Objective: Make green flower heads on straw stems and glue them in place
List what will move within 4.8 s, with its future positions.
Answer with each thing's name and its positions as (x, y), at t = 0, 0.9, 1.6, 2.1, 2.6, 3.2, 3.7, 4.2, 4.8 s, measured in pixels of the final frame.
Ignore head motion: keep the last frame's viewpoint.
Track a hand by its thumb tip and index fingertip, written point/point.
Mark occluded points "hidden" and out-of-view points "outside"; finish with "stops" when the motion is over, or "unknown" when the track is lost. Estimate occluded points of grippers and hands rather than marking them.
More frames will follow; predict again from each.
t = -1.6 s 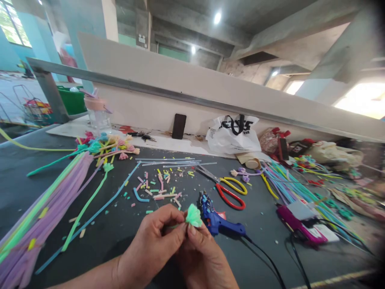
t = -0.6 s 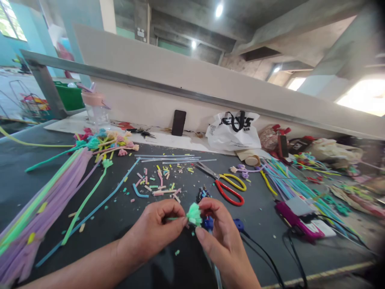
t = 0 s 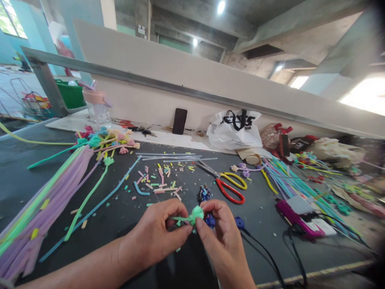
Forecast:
left hand: (186, 226)/(185, 226) (189, 223)/(188, 224) (187, 220)/(189, 224) (187, 223)/(187, 220) (188, 220)/(188, 224) (188, 210)/(181, 217) (189, 210)/(184, 214) (185, 210)/(189, 216) (189, 214)/(189, 221)
right hand: (199, 219)/(202, 211) (199, 224)/(204, 217) (197, 222)/(206, 217) (200, 221)/(207, 216) (200, 221)/(205, 214) (206, 217)/(201, 213) (202, 217)/(198, 212) (199, 215)/(195, 202) (200, 214)/(194, 212)

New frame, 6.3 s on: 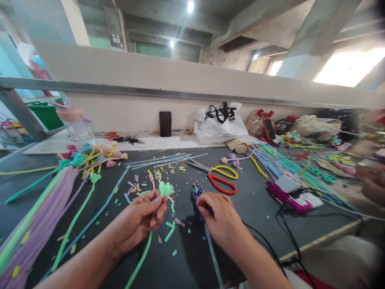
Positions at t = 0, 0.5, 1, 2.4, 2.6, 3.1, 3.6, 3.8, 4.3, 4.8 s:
blue hot glue gun: (200, 202) (204, 204) (202, 221) (198, 224) (196, 224) (197, 224) (197, 224) (198, 224) (202, 220) (214, 210)
right hand: (205, 209)/(198, 209) (222, 214)/(209, 195) (205, 225)/(200, 221) (202, 226)/(205, 229) (201, 226)/(202, 229) (201, 226)/(204, 230) (200, 226)/(204, 231) (202, 227)/(205, 231) (204, 223)/(203, 221) (237, 220)/(218, 208)

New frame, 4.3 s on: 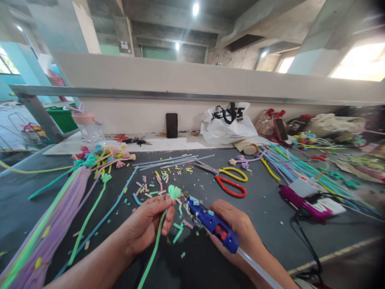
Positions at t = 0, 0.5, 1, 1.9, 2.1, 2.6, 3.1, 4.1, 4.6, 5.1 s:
green pipe-cleaner flower with stem: (174, 193) (173, 194) (174, 195) (187, 212) (189, 216) (189, 218) stops
blue hot glue gun: (212, 224) (223, 214) (222, 219) stops
left hand: (173, 200)/(173, 206) (173, 202)/(171, 207) (173, 203)/(174, 208) (186, 218)/(185, 223) (188, 223)/(187, 231) (190, 225)/(185, 234) (188, 231)/(188, 236) (189, 227)/(188, 240) (188, 225)/(181, 242) (187, 225)/(184, 240)
right hand: (214, 227)/(212, 224) (248, 225)/(227, 212) (186, 233)/(178, 240) (200, 217)/(198, 226) (202, 218)/(195, 226) (200, 222)/(192, 228) (198, 223)/(190, 229) (197, 221)/(191, 225) (206, 215)/(201, 217) (201, 220)/(199, 227)

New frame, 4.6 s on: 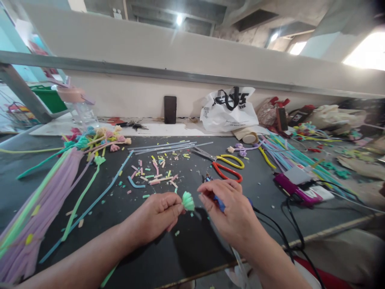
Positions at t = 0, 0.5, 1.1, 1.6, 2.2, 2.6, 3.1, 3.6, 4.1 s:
green pipe-cleaner flower with stem: (188, 201) (187, 201) (190, 207) (188, 202) (186, 207) (181, 195) (187, 198) (188, 201) (189, 203)
left hand: (184, 206)/(176, 221) (182, 206)/(180, 219) (184, 213)/(178, 227) (181, 209)/(178, 220) (182, 210)/(180, 224) (175, 199)/(172, 209) (183, 201)/(181, 214) (188, 206)/(178, 219) (190, 212)/(183, 219)
right hand: (202, 197)/(198, 198) (197, 202)/(195, 208) (195, 206)/(198, 216) (198, 199)/(198, 207) (206, 191)/(202, 195) (203, 197)/(200, 199) (192, 204)/(192, 196) (195, 208)/(188, 198) (196, 208)/(188, 200)

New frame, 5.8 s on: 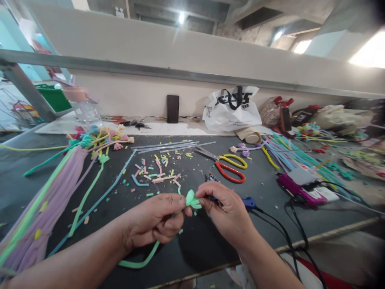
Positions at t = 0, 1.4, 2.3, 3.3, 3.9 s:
green pipe-cleaner flower with stem: (192, 201) (189, 196) (177, 176) stops
blue hot glue gun: (220, 201) (220, 201) (220, 201) (215, 204) (211, 206)
left hand: (186, 201)/(187, 214) (186, 198)/(185, 214) (174, 180)/(177, 189) (175, 179)/(178, 191) (177, 182)/(177, 195)
right hand: (198, 196)/(198, 200) (224, 180)/(218, 174) (195, 200)/(188, 204) unknown

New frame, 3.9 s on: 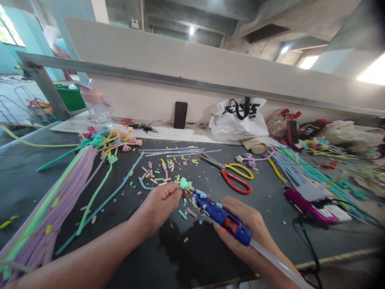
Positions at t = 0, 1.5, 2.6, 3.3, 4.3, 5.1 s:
green pipe-cleaner flower with stem: (185, 185) (185, 187) (183, 185) (181, 180) (161, 161) (191, 193)
blue hot glue gun: (221, 217) (218, 221) (227, 211) (234, 209) stops
left hand: (185, 189)/(184, 202) (183, 188)/(183, 201) (182, 186)/(184, 198) (180, 182)/(182, 192) (162, 164)/(165, 171) (189, 196)/(189, 210)
right hand: (219, 224)/(221, 224) (220, 226)/(224, 228) (235, 216)/(225, 210) (191, 219)/(184, 219) (164, 170)/(162, 176) (205, 198)/(204, 204)

